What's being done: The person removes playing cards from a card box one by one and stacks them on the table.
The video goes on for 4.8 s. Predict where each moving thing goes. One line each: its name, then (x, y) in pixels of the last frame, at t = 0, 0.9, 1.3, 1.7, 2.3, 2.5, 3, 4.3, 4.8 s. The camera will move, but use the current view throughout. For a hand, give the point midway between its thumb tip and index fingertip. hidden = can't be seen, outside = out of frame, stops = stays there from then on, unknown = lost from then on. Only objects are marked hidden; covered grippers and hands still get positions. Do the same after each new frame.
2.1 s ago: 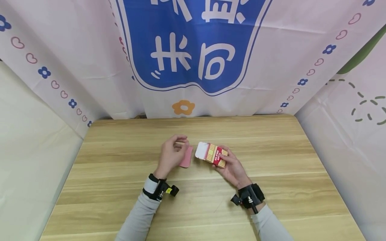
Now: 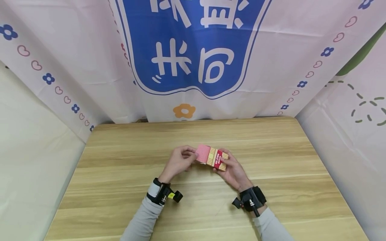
pink-backed playing card: (203, 153) (182, 145) (182, 150) (183, 154) stops
left hand: (192, 154) (171, 142) (172, 142) (175, 146) (175, 148) (175, 148) (174, 146) (200, 159) (197, 158)

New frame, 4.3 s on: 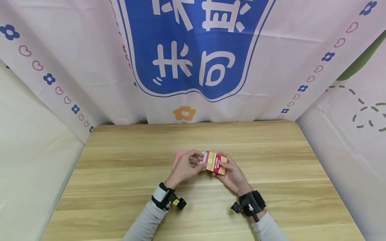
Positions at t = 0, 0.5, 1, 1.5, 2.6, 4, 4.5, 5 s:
pink-backed playing card: hidden (206, 156) (196, 151) (186, 150) (180, 156) (176, 164) stops
left hand: (200, 161) (197, 161) (185, 156) (177, 148) (174, 150) (173, 153) (183, 152) (196, 159)

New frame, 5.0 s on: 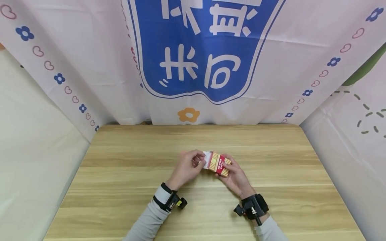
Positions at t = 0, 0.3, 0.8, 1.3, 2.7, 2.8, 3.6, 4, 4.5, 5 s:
pink-backed playing card: hidden hidden hidden (209, 162) (188, 150) (187, 153) (186, 161) (186, 163) (185, 166) (185, 166)
left hand: (200, 160) (201, 161) (201, 163) (198, 161) (174, 144) (175, 144) (177, 149) stops

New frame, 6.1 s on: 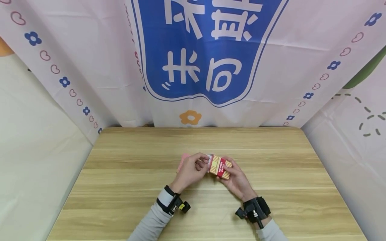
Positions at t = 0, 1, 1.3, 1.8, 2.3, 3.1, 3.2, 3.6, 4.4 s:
pink-backed playing card: hidden (209, 163) (205, 162) (202, 158) (197, 156) (188, 156) (187, 156) (187, 163) (188, 163)
left hand: (203, 163) (201, 163) (196, 159) (187, 154) (180, 151) (176, 144) (176, 144) (179, 149) (180, 151)

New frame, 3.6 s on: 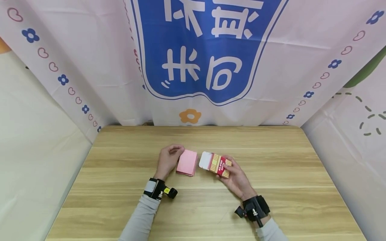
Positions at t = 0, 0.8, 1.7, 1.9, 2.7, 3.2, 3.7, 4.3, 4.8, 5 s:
pink-backed playing card: hidden hidden hidden hidden hidden hidden hidden (206, 161) (196, 155) (193, 156)
left hand: (179, 148) (180, 149) (180, 151) (181, 152) (190, 151) (203, 162) (203, 164) (195, 160) (181, 152) (180, 149)

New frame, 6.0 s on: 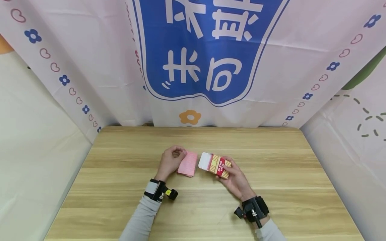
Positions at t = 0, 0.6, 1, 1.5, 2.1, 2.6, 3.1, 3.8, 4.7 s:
pink-backed playing card: hidden hidden hidden hidden hidden hidden hidden (207, 162) (199, 157)
left hand: (180, 152) (180, 153) (180, 153) (180, 152) (190, 152) (202, 162) (202, 164) (198, 163) (183, 152)

